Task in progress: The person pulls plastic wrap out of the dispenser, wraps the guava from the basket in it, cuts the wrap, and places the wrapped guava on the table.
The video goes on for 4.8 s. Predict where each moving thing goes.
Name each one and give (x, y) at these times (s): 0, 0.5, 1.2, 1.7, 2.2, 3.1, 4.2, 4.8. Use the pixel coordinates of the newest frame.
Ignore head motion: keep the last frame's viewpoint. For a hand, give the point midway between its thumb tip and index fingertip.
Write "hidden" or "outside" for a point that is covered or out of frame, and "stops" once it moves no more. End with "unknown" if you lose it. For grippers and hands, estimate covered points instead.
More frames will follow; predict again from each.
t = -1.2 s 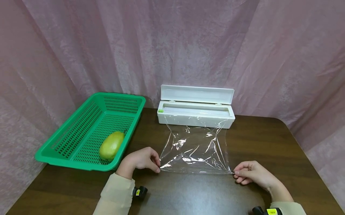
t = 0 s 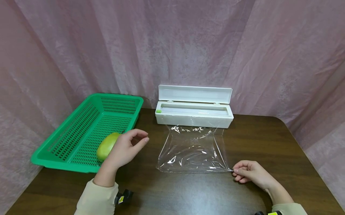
left hand: (147, 138) (136, 133) (123, 131) (115, 131) (113, 135) (112, 137) (112, 140) (109, 138)

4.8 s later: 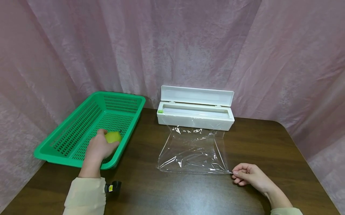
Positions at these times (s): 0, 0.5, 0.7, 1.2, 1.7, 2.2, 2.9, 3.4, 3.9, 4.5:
green guava: (112, 139) (109, 135) (109, 132) (112, 128) (117, 125) (127, 123) (138, 123) (146, 124) (153, 126) (164, 129)
left hand: (111, 136) (104, 129) (103, 127) (105, 123) (112, 120) (122, 120) (133, 121) (142, 122) (150, 125) (162, 127)

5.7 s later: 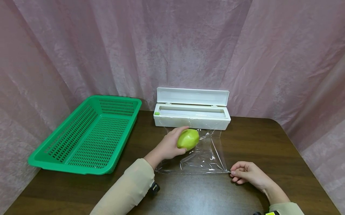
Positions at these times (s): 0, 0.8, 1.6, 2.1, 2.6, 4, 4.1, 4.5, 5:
green guava: (188, 139) (195, 144) (193, 145) stops
clear plastic wrap: (194, 153) (195, 156) (194, 159) (193, 159) hidden (194, 157) (194, 157) (193, 146) (193, 145)
left hand: (186, 138) (192, 143) (187, 143) (179, 146) (169, 162) (158, 165) (158, 163) (158, 155) (157, 153)

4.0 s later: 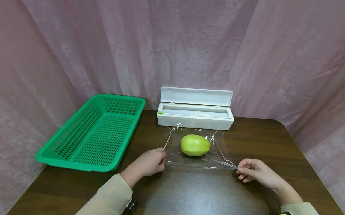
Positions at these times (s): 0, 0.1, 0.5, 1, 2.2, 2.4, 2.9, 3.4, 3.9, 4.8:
clear plastic wrap: (197, 157) (197, 156) (196, 146) (196, 144) (195, 139) stops
left hand: (160, 164) (161, 162) (160, 154) (160, 153) (179, 143) (193, 143) (193, 142) (188, 140) (182, 145) (180, 138)
right hand: (237, 170) (237, 168) (235, 157) (209, 154) (201, 144) stops

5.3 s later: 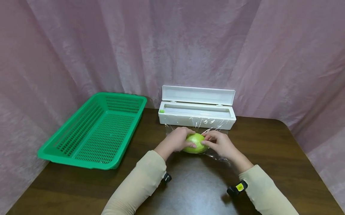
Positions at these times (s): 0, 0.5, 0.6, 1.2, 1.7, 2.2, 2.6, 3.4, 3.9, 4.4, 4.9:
green guava: (195, 143) (194, 143) (194, 143) (194, 142) (192, 142) (191, 139) (193, 137) (195, 136) (194, 136) (195, 138) (196, 142)
clear plastic wrap: (197, 137) (198, 138) (197, 138) (196, 137) (198, 135) (197, 133) (196, 131) (196, 131) (195, 130) (196, 131) (196, 133)
left hand: (195, 139) (192, 139) (192, 139) (192, 137) (192, 135) (191, 131) (193, 130) (191, 136) (190, 137) (192, 138) (190, 143)
right hand: (201, 142) (207, 143) (207, 143) (205, 135) (195, 144) (193, 142) (194, 139) (193, 136) (193, 136) (195, 139) (197, 140)

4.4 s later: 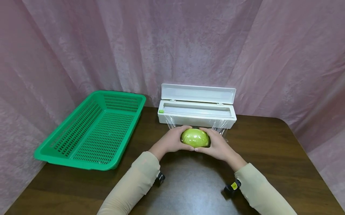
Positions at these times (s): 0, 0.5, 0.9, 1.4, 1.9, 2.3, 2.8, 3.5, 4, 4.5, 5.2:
green guava: (195, 138) (196, 142) (195, 140) (198, 140) (197, 139) (196, 142) (197, 150) (196, 147) (196, 144) (197, 142) (197, 138)
left hand: (192, 138) (190, 143) (189, 139) (193, 140) (192, 138) (192, 142) (193, 150) (194, 148) (193, 141) (192, 143) (192, 136)
right hand: (195, 139) (197, 140) (195, 139) (195, 136) (195, 139) (195, 143) (198, 148) (196, 148) (194, 145) (195, 141) (195, 138)

